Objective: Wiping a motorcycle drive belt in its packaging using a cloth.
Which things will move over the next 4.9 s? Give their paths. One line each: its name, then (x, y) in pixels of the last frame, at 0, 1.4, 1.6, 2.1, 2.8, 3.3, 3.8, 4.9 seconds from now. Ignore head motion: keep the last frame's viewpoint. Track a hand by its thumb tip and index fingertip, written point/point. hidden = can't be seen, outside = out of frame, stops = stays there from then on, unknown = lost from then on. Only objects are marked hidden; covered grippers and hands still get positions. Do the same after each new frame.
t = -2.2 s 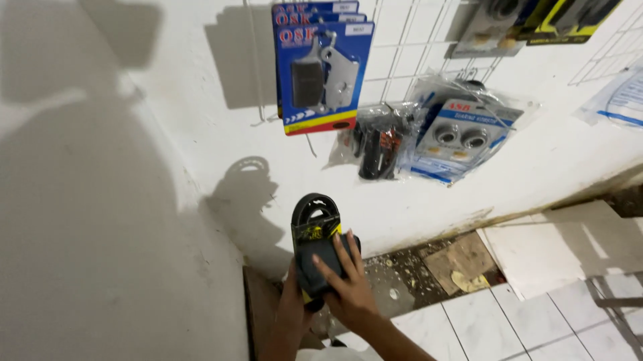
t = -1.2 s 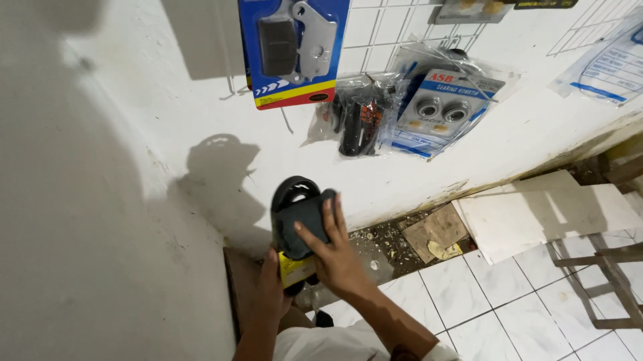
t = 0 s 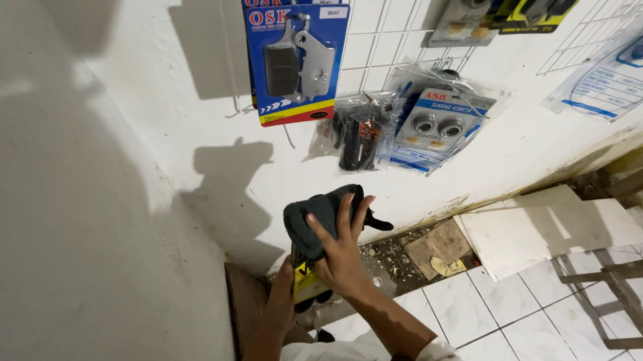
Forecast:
drive belt in yellow and black sleeve: (310, 257) (302, 241) (310, 248) (309, 244) (315, 252) (319, 248) (308, 242) (299, 236)
dark grey cloth: (323, 218) (313, 245) (324, 222) (321, 229) (338, 217) (339, 230) (326, 249) (317, 266)
left hand: (286, 261)/(306, 250) (273, 258)/(297, 247) (283, 260)/(304, 250) (280, 258)/(299, 244) (288, 260)/(308, 249) (290, 260)/(310, 248) (280, 260)/(302, 252) (271, 257)/(293, 244)
right hand: (310, 245)/(304, 222) (300, 267)/(293, 249) (310, 245)/(303, 226) (311, 248)/(302, 232) (319, 238)/(321, 214) (322, 245)/(322, 228) (310, 262)/(309, 246) (303, 287)/(297, 264)

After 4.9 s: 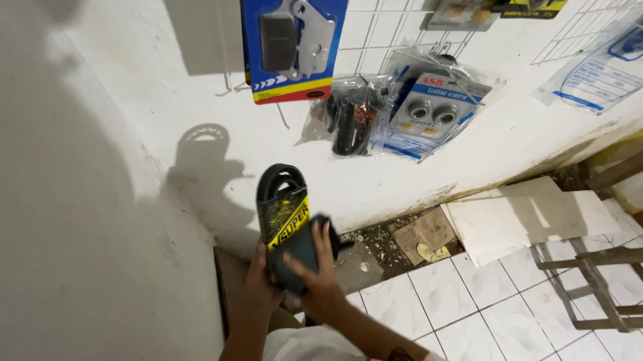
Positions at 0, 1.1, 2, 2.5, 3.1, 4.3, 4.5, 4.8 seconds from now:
drive belt in yellow and black sleeve: (286, 225) (287, 227) (305, 228) (301, 230) (309, 235) (304, 238) (297, 230) (297, 230)
dark grey cloth: (304, 254) (305, 269) (322, 224) (321, 220) (327, 215) (318, 214) (311, 235) (313, 231)
left hand: (258, 246)/(280, 233) (257, 243)/(282, 230) (276, 242)/(294, 227) (271, 243)/(293, 229) (281, 248)/(298, 233) (274, 250)/(297, 237) (272, 248)/(293, 236) (267, 246)/(290, 236)
right hand: (290, 275)/(284, 252) (295, 290)/(285, 274) (308, 243)/(302, 224) (311, 248)/(300, 224) (309, 241)/(308, 216) (301, 237)/(299, 214) (297, 251)/(295, 233) (299, 252)/(295, 232)

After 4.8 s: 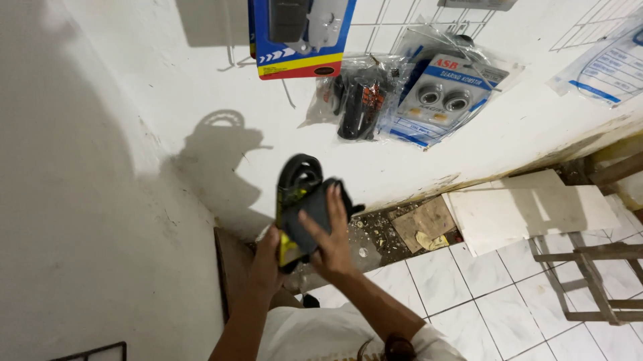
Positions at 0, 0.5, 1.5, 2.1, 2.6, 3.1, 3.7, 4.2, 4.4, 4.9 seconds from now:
drive belt in yellow and black sleeve: (299, 213) (294, 207) (307, 209) (312, 221) (299, 221) (292, 213) (297, 219) (295, 219) (301, 225) (296, 219)
dark grey cloth: (316, 215) (305, 239) (324, 214) (325, 203) (317, 198) (309, 206) (316, 209) (305, 247) (324, 206) (308, 247)
left hand: (269, 227)/(293, 219) (268, 223)/(292, 216) (282, 229)/(301, 215) (286, 233)/(307, 224) (271, 233)/(290, 221) (265, 231)/(285, 220) (267, 235)/(289, 220) (264, 233)/(284, 221) (271, 235)/(293, 225) (267, 233)/(288, 221)
right hand: (302, 235)/(299, 215) (299, 256)/(289, 236) (315, 235)/(304, 211) (306, 229)/(302, 204) (305, 224)/(297, 197) (298, 224)/(290, 205) (296, 227)/(295, 209) (289, 268)/(286, 250) (302, 224)/(302, 208) (291, 268)/(290, 251)

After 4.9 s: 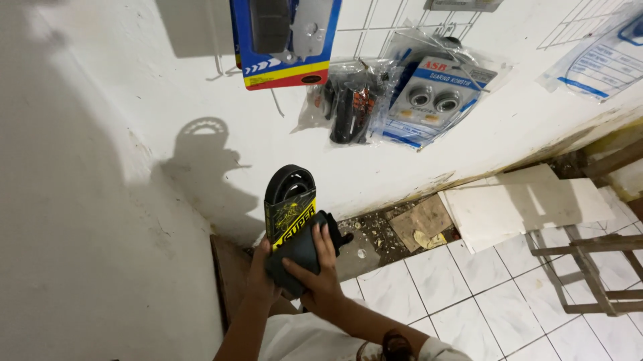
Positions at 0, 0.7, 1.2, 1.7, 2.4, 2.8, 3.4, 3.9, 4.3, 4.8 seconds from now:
drive belt in yellow and black sleeve: (291, 225) (292, 222) (288, 221) (296, 229) (294, 227) (298, 227) (287, 221) (286, 219) (306, 236) (292, 224)
dark grey cloth: (303, 253) (305, 243) (303, 243) (313, 205) (311, 212) (310, 207) (304, 246) (298, 249) (323, 190) (307, 231)
left hand: (262, 239)/(284, 227) (263, 238)/(287, 228) (263, 239)/(287, 229) (271, 241)/(292, 227) (268, 239)/(289, 225) (270, 240)/(291, 225) (260, 240)/(283, 228) (258, 239)/(284, 233) (280, 244)/(302, 238) (264, 241)/(285, 230)
right hand: (287, 274)/(285, 258) (287, 262)/(284, 249) (288, 264)/(285, 247) (295, 223)/(298, 203) (291, 235)/(291, 220) (297, 221)/(297, 200) (288, 263)/(291, 246) (282, 273)/(277, 253) (304, 212)/(301, 188) (290, 249)/(285, 232)

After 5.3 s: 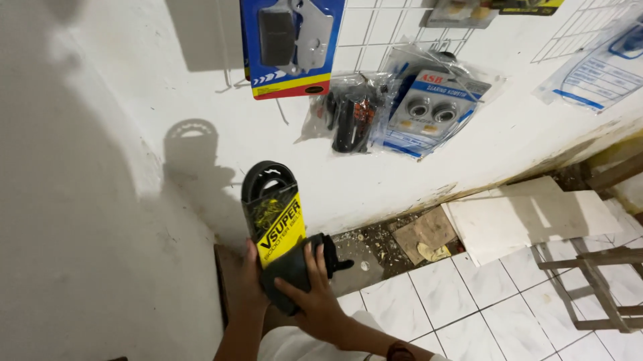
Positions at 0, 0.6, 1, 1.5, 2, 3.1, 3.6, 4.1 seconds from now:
drive belt in yellow and black sleeve: (276, 227) (276, 227) (308, 241) (305, 234) (287, 226) (285, 229) (291, 231) (310, 247)
dark grey cloth: (297, 272) (298, 275) (324, 211) (323, 224) (307, 265) (306, 277) (313, 243) (327, 203)
left hand: (249, 243)/(277, 232) (251, 244)/(281, 232) (283, 251)/(304, 243) (275, 244)/(296, 238) (258, 243)/(287, 233) (259, 243)/(287, 232) (267, 247)/(292, 238) (284, 251)/(303, 241)
right hand: (293, 294)/(277, 278) (291, 300)/(276, 279) (303, 238)/(304, 209) (309, 249)/(303, 223) (294, 287)/(286, 271) (300, 304)/(287, 286) (304, 263)/(293, 244) (303, 229)/(305, 204)

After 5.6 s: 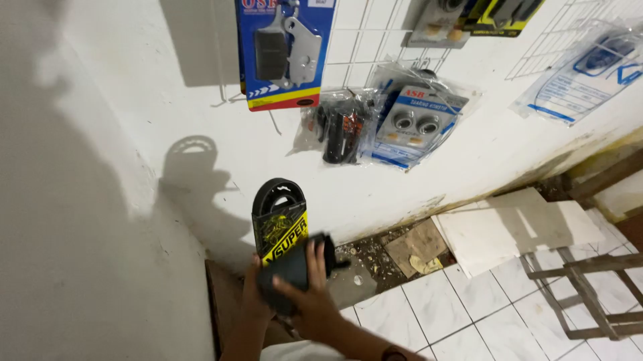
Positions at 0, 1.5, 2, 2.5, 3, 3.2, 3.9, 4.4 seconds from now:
drive belt in yellow and black sleeve: (281, 240) (292, 249) (284, 245) (292, 250) (297, 260) (285, 247) (298, 260) (298, 260)
dark grey cloth: (296, 272) (304, 242) (298, 275) (302, 240) (317, 225) (290, 274) (317, 214) (315, 220)
left hand: (266, 259)/(288, 246) (264, 262)/(286, 252) (257, 263)/(280, 251) (268, 268)/(287, 257) (269, 270)/(289, 262) (255, 263)/(281, 254) (269, 269)/(291, 261) (272, 269)/(295, 261)
right hand: (283, 296)/(275, 277) (284, 259)/(295, 231) (289, 301)/(281, 280) (281, 272)/(276, 253) (300, 256)/(293, 230) (296, 296)/(271, 289) (302, 246)/(293, 220) (303, 252)/(292, 224)

